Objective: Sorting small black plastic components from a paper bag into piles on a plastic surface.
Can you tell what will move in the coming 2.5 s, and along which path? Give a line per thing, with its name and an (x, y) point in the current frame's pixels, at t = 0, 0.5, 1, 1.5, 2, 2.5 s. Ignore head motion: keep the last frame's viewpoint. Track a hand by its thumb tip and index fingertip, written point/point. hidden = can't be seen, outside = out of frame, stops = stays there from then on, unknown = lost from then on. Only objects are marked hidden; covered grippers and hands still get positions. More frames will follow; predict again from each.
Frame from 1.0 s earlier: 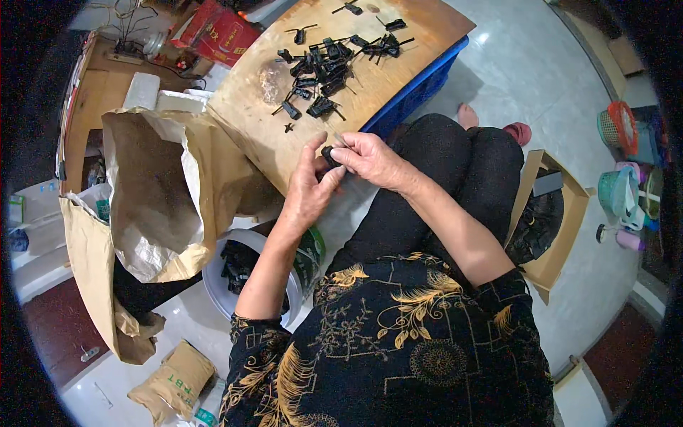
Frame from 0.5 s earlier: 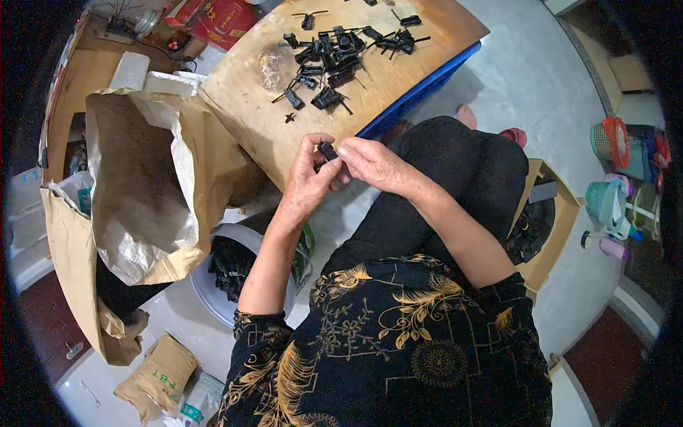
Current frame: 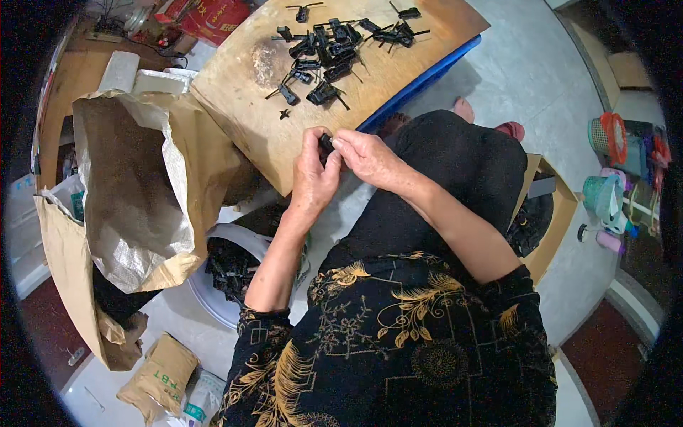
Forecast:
small black plastic component: (326, 144) (333, 143) (339, 149) (330, 142) (335, 133) (326, 159)
left hand: (336, 150)/(327, 134) (328, 149)/(332, 104) (343, 165)/(338, 130) (331, 155)/(326, 130) (336, 146)/(332, 125) (323, 169)/(321, 150)
right hand: (336, 141)/(342, 149) (349, 133)/(329, 129) (345, 146)/(337, 144) (343, 140)/(330, 144) (341, 136)/(331, 132) (333, 153)/(328, 156)

